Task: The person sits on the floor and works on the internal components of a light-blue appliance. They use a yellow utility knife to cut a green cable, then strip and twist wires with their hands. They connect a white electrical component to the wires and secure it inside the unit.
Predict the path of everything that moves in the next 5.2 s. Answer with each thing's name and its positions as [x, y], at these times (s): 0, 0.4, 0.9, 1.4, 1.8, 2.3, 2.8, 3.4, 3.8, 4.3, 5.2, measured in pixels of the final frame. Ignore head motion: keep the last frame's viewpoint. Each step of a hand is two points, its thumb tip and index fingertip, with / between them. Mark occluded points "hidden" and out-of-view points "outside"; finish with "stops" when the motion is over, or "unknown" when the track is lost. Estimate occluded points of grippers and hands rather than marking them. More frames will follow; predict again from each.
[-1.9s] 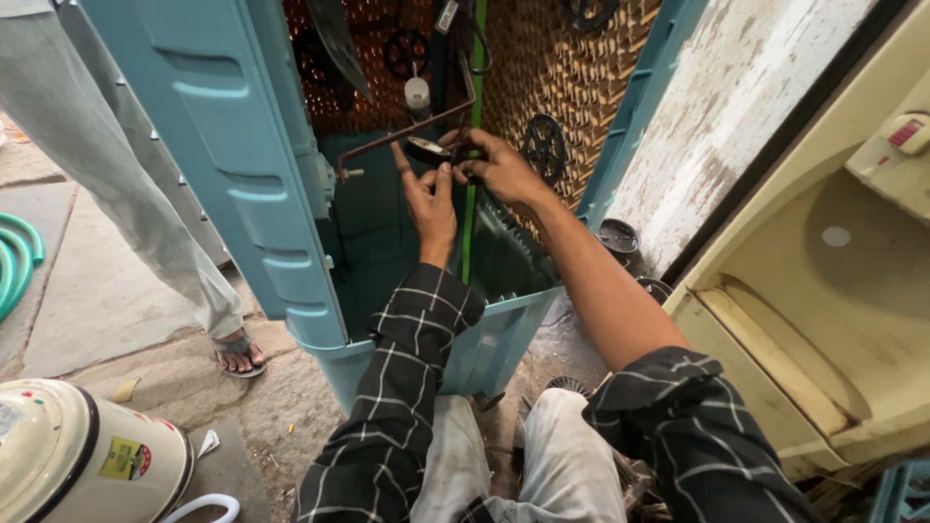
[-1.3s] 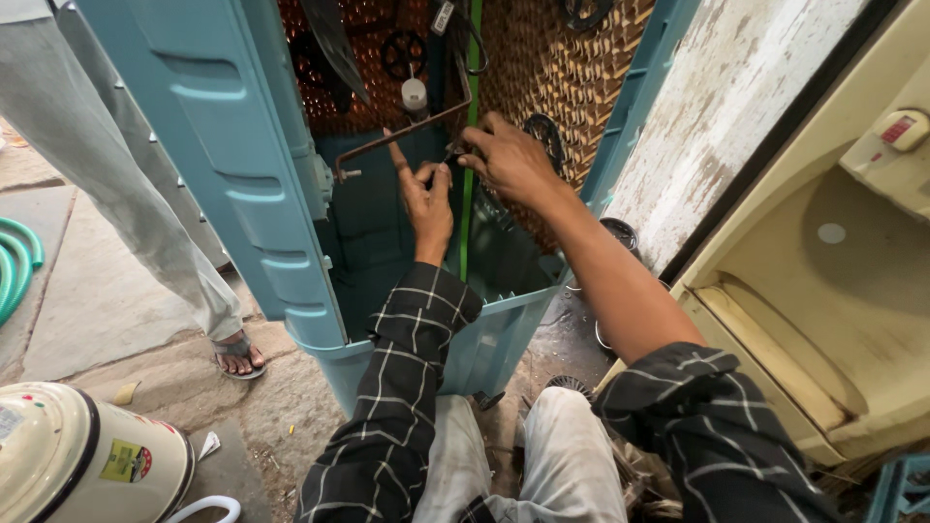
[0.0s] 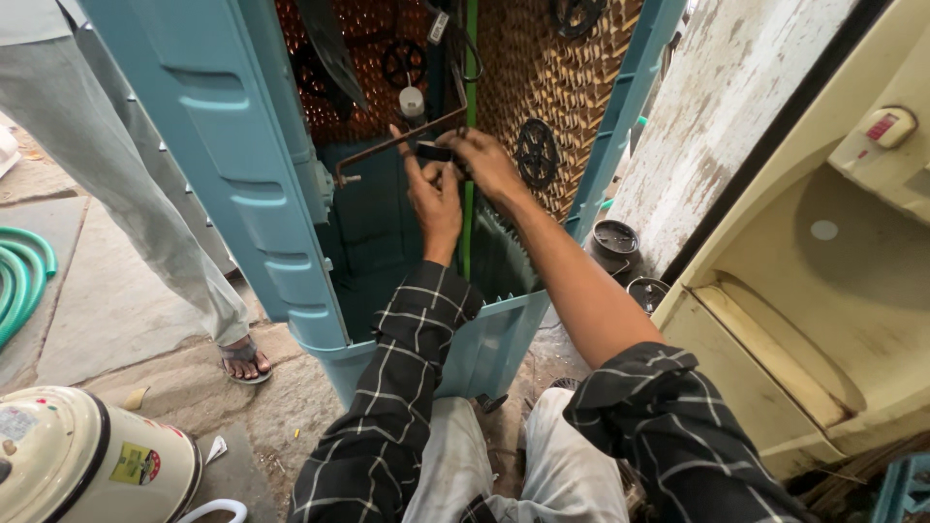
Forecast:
black electrical tape roll: [433, 150] [453, 145] [464, 153] [461, 129] [448, 137] [468, 149] [447, 144] [452, 139] [471, 142] [467, 147] [473, 133]
left hand: [448, 164]/[392, 134] [439, 159]/[394, 123] [442, 164]/[394, 129] [451, 163]/[395, 133] [444, 153]/[420, 134] [445, 156]/[396, 127] [455, 161]/[394, 134] [451, 154]/[387, 129] [450, 148]/[398, 115] [456, 155]/[409, 128] [457, 144]/[409, 116]
right hand: [450, 144]/[447, 134] [466, 162]/[467, 134] [472, 163]/[468, 151] [447, 137]/[459, 118] [464, 154]/[473, 132] [477, 157]/[479, 146] [449, 155]/[468, 117] [465, 147]/[453, 133] [479, 148]/[490, 138] [480, 151]/[474, 137] [466, 145]/[466, 118]

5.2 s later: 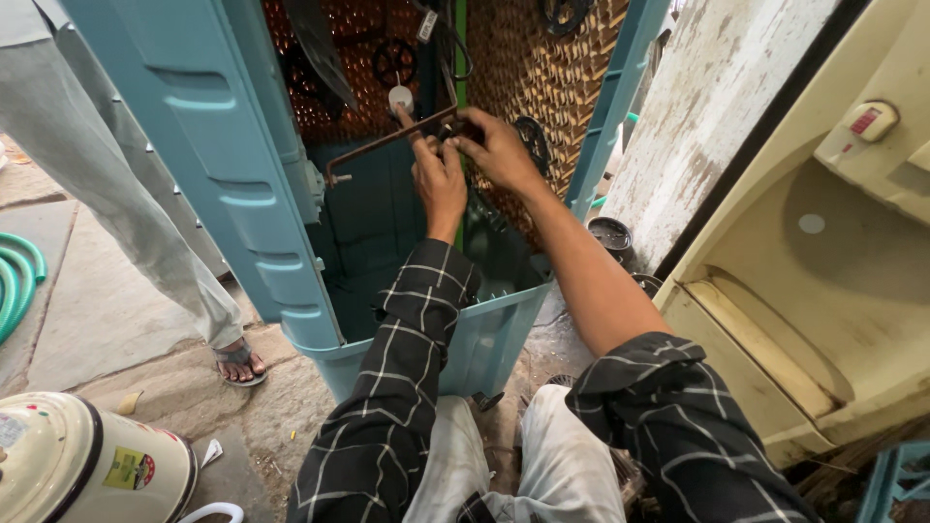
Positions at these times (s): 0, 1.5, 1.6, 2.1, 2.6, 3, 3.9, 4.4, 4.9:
black electrical tape roll: [462, 129] hidden [393, 325] [544, 376] hidden hidden [500, 85] [487, 100] [507, 100]
white cylindrical capacitor with wires: [401, 99] [401, 99] [401, 99] [401, 99] [434, 95] [464, 81] [473, 79] [466, 75] [472, 95]
left hand: [446, 141]/[397, 113] [454, 123]/[423, 96] [458, 125]/[415, 90] [451, 146]/[411, 123] [433, 84]/[423, 74] [445, 56]/[464, 57] [471, 67]/[475, 59] [465, 64]/[469, 61] [448, 55]/[468, 58]
right hand: [455, 142]/[455, 115] [414, 219]/[420, 202] [385, 308]/[390, 296] [526, 373]/[529, 370] [558, 411]/[556, 417] [543, 260]/[526, 264] [485, 92]/[496, 76] [472, 106]/[480, 95] [488, 103]/[491, 86]

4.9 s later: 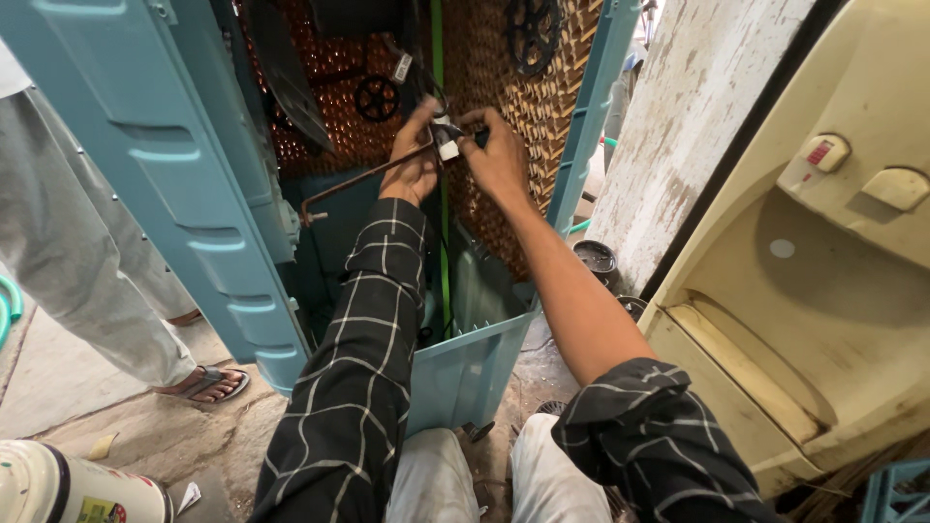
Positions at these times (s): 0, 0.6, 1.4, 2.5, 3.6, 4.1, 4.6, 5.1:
black electrical tape roll: [480, 137] [466, 138] [476, 151] [475, 205] [458, 96] [464, 90] [462, 86] [455, 87]
white cylindrical capacitor with wires: [443, 134] [430, 132] [429, 139] [415, 130] [436, 116] [439, 111] [439, 111] [432, 106]
left hand: [419, 96]/[439, 98] [431, 117]/[434, 97] [426, 111]/[429, 93] [408, 101]/[412, 92] [415, 104]/[425, 98] [422, 166]/[396, 127] [427, 75]/[425, 87] [427, 65]/[433, 80]
right hand: [461, 140]/[463, 123] [450, 139]/[451, 129] [450, 148]/[457, 145] [472, 210]/[477, 203] [429, 94]/[459, 81] [431, 90]/[440, 78] [426, 87]/[436, 74] [421, 88]/[450, 77]

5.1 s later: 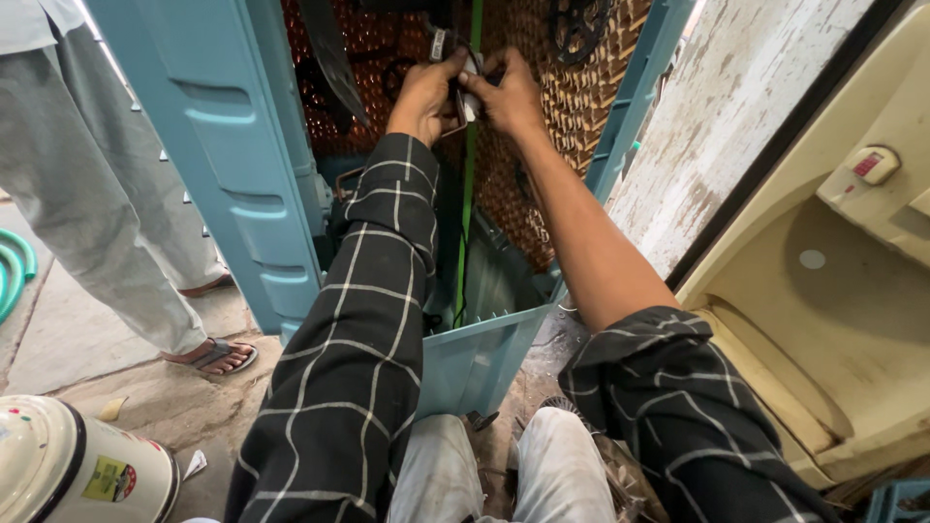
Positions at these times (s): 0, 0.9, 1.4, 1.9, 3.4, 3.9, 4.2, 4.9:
black electrical tape roll: [493, 73] [482, 157] [508, 147] [503, 133] [485, 141] [501, 122] [501, 138] [494, 137]
left hand: [467, 49]/[470, 64] [476, 64]/[476, 71] [483, 69]/[481, 71] [480, 76]/[479, 76] [488, 97]/[474, 93] [481, 105]/[473, 95] [477, 103]/[471, 87] [475, 89]/[472, 79]
right hand: [459, 71]/[488, 63] [453, 159]/[464, 148] [484, 138]/[486, 134] [487, 119]/[491, 119] [469, 134]/[475, 134] [477, 124]/[484, 120] [478, 131]/[471, 127] [476, 132]/[472, 114]

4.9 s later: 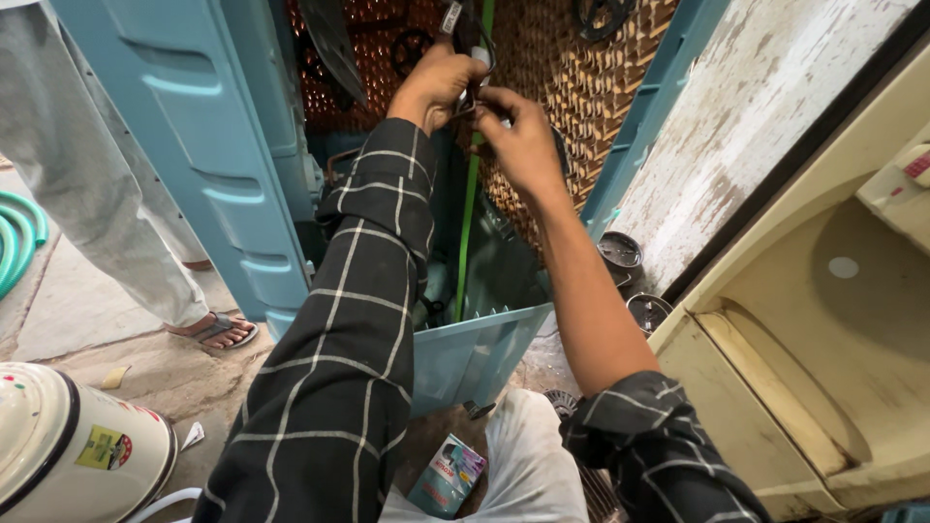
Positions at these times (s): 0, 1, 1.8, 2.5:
black electrical tape roll: [503, 119] hidden hidden [485, 156]
white cylindrical capacitor with wires: [478, 68] [483, 85] stops
right hand: [482, 113]/[479, 92] [493, 66]/[502, 41] [516, 182]/[513, 168] [468, 143]/[474, 143]

